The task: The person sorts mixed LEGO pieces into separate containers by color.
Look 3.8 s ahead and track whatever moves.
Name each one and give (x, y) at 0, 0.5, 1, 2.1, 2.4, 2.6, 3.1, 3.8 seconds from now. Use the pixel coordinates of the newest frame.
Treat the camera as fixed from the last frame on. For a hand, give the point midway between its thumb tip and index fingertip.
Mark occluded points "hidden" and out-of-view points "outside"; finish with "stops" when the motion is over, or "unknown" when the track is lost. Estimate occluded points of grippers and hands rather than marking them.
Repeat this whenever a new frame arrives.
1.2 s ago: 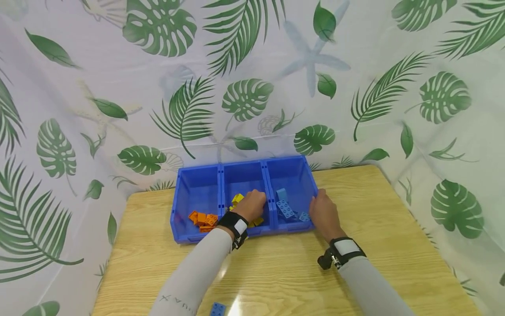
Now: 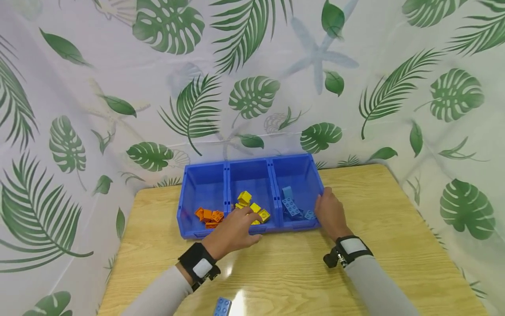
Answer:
light blue LEGO brick: (223, 307) (223, 307) (227, 302) (276, 212) (297, 195) hidden hidden hidden
left hand: (269, 223) (245, 275) (245, 295) (287, 212) (303, 195) (307, 187) (309, 188) (306, 196)

